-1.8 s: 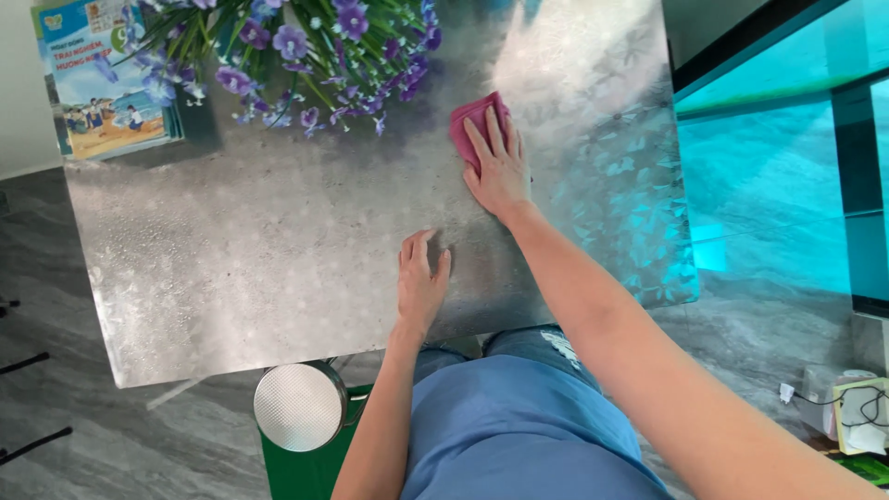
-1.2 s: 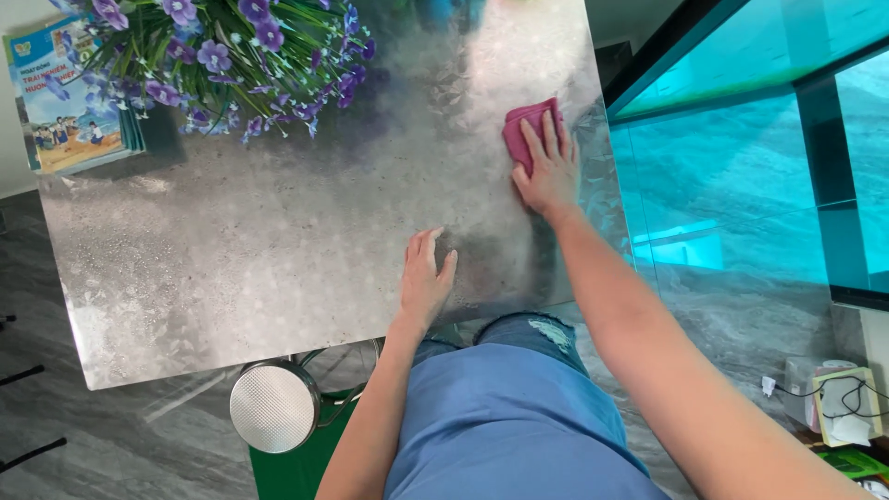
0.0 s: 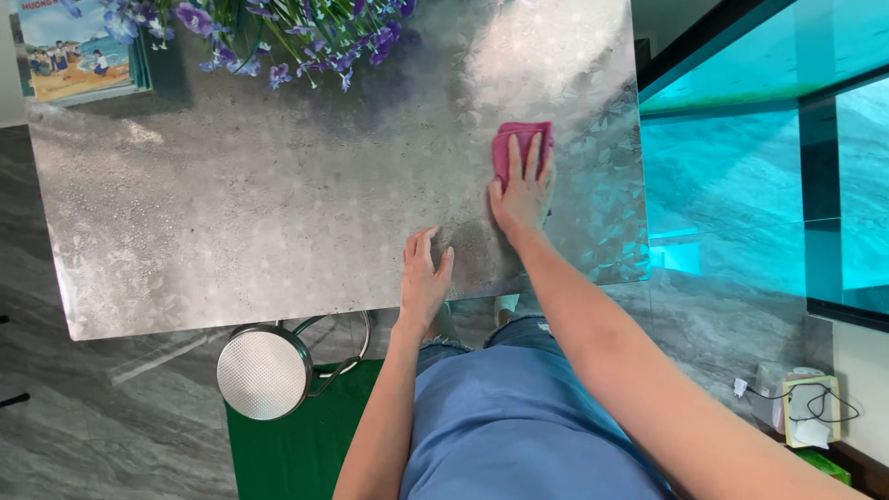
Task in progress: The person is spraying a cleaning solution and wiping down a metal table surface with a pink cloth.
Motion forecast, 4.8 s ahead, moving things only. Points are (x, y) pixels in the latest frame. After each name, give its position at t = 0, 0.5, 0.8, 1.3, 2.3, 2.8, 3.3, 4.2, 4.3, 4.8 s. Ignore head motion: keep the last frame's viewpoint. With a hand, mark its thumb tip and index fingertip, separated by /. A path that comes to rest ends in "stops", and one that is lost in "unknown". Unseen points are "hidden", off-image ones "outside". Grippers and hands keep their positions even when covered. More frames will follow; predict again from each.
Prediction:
pink cloth: (521, 156) (460, 170) (500, 172) (578, 178) (506, 212) (464, 240) (598, 232) (479, 235) (457, 232) (429, 180)
left hand: (449, 253)/(436, 228) (441, 246)/(427, 223) (452, 239)/(438, 215) (471, 243)/(458, 220) (407, 269)/(394, 249) (437, 261)/(425, 236) (454, 263)/(441, 240) (397, 261)/(385, 237) (387, 260)/(373, 236) (367, 256)/(352, 234)
right hand: (497, 180)/(515, 135) (453, 202)/(450, 160) (487, 205)/(489, 162) (557, 204)/(571, 161) (483, 235)/(498, 195) (456, 271)/(453, 232) (576, 257)/(594, 217) (461, 260)/(472, 221) (444, 258)/(449, 220) (417, 212)/(417, 167)

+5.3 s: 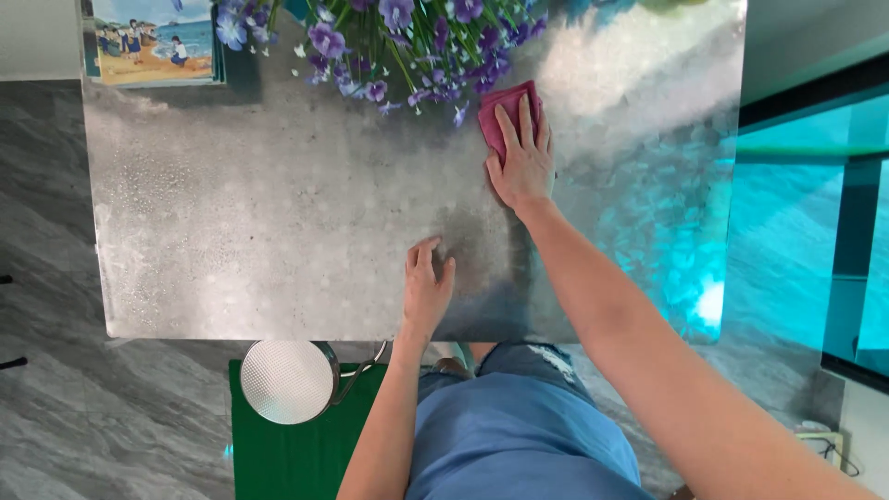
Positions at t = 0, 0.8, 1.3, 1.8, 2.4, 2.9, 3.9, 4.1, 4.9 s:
pink cloth: (510, 119) (504, 154) (502, 249) (485, 252) (466, 147) (447, 104) (443, 265) (432, 277) (412, 199)
left hand: (450, 262)/(438, 239) (443, 257)/(430, 232) (445, 267)/(436, 241) (440, 268)/(431, 244) (420, 270)/(408, 248) (403, 256)/(389, 234) (423, 288)/(413, 264) (442, 299)/(429, 269) (448, 215)/(417, 172)
right hand: (493, 156)/(499, 107) (490, 190)/(494, 143) (486, 278)/(494, 239) (468, 279)/(476, 241) (451, 179)/(455, 130) (439, 127)/(449, 97) (428, 295)/(434, 256) (444, 289)/(445, 258) (479, 206)/(494, 174)

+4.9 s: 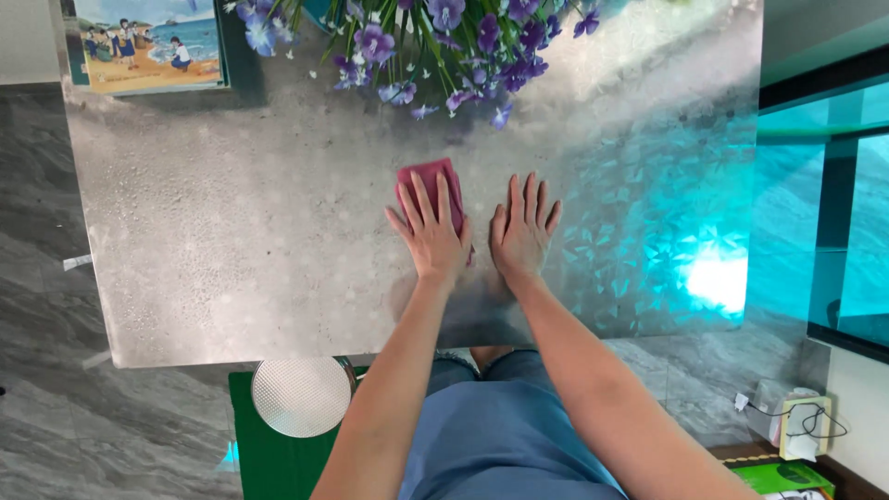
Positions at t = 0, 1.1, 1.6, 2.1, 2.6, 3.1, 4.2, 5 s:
pink cloth: (431, 203) (431, 167) (424, 275) (407, 202) (365, 83) (286, 83) (264, 0) (249, 132)
left hand: (468, 219)/(437, 174) (458, 195)/(441, 145) (453, 298)/(432, 255) (437, 221)/(416, 178) (403, 113)/(372, 72) (325, 101)/(283, 61) (299, 21)/outside (282, 155)/(242, 106)
right hand: (500, 208)/(517, 175) (513, 202)/(529, 170) (528, 188)/(544, 156) (513, 200)/(528, 168) (501, 206)/(518, 175) (503, 205)/(518, 173) (509, 196)/(522, 163) (506, 183)/(516, 149)

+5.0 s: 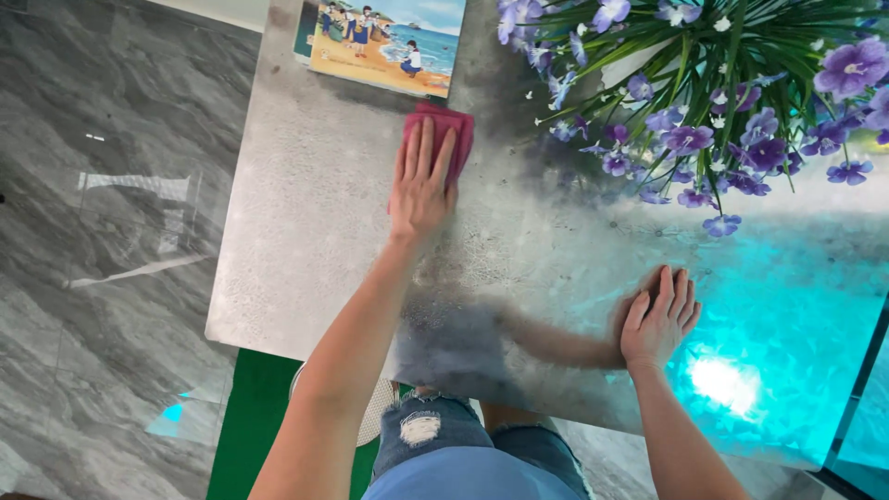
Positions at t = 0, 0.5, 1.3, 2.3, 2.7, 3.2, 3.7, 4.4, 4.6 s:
pink cloth: (435, 150) (319, 131) (251, 44) outside (249, 82) (326, 135) (420, 156) (295, 138) (241, 127)
left hand: (450, 181)/(446, 126) (344, 159)/(319, 103) (278, 76)/(252, 14) (273, 26)/outside (286, 91)/(252, 45) (362, 140)/(321, 102) (445, 178)/(428, 128) (331, 160)/(298, 104) (277, 139)/(239, 93)
right hand: (643, 294)/(667, 268) (575, 259)/(597, 233) (499, 182)/(524, 151) (489, 178)/(518, 150) (493, 181)/(521, 153) (492, 183)/(518, 156) (494, 188)/(520, 160) (500, 186)/(525, 158) (500, 184)/(526, 156)

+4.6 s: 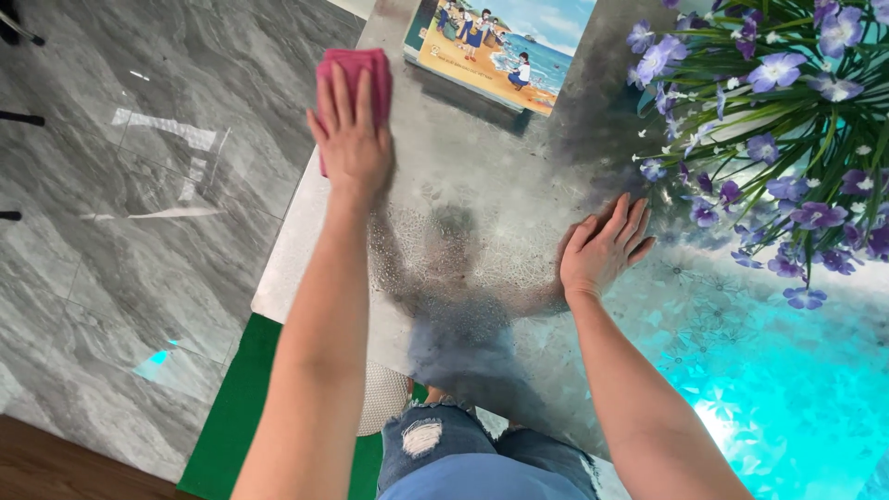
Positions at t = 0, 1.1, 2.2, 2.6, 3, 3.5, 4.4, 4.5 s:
pink cloth: (353, 103) (491, 168) (347, 127) (341, 133) (408, 181) (486, 259) (298, 202) (300, 202)
left hand: (382, 122)/(362, 69) (516, 191)/(509, 142) (375, 150)/(356, 99) (374, 150)/(348, 104) (438, 197)/(417, 155) (507, 280)/(504, 239) (330, 217)/(297, 177) (334, 217)/(300, 180)
right hand: (593, 217)/(626, 195) (598, 212)/(633, 191) (599, 212)/(631, 190) (601, 214)/(633, 190) (603, 212)/(637, 189) (605, 206)/(637, 182) (607, 201)/(640, 177) (608, 200)/(642, 176)

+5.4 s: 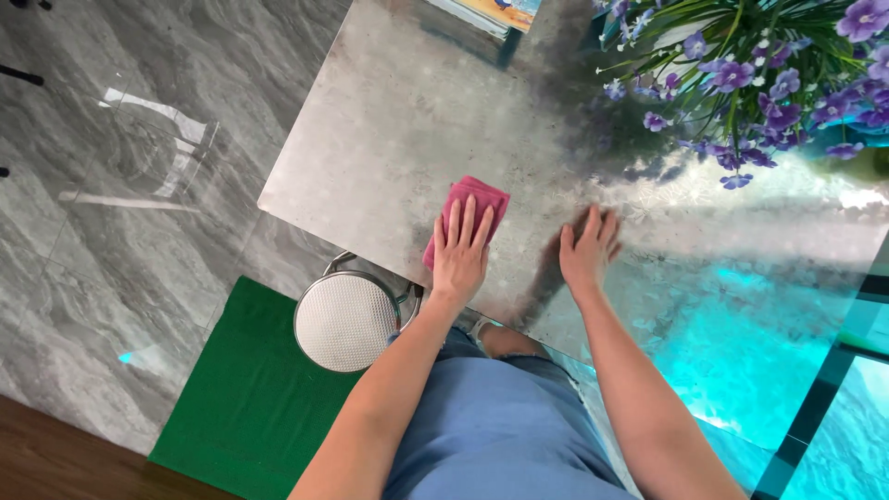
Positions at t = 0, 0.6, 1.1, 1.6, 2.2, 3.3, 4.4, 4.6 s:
pink cloth: (468, 219) (339, 242) (312, 226) (375, 268) (467, 261) (537, 122) (432, 256) (364, 226)
left hand: (484, 247)/(487, 206) (364, 262)/(349, 226) (344, 239)/(315, 206) (402, 293)/(387, 256) (485, 287)/(491, 248) (547, 159)/(563, 110) (439, 290)/(452, 249) (382, 256)/(380, 213)
right hand: (564, 227)/(595, 200) (597, 282)/(638, 258) (609, 269)/(654, 252) (566, 284)/(608, 261) (563, 279)/(601, 254) (565, 270)/(601, 249) (557, 272)/(596, 248) (559, 274)/(597, 250)

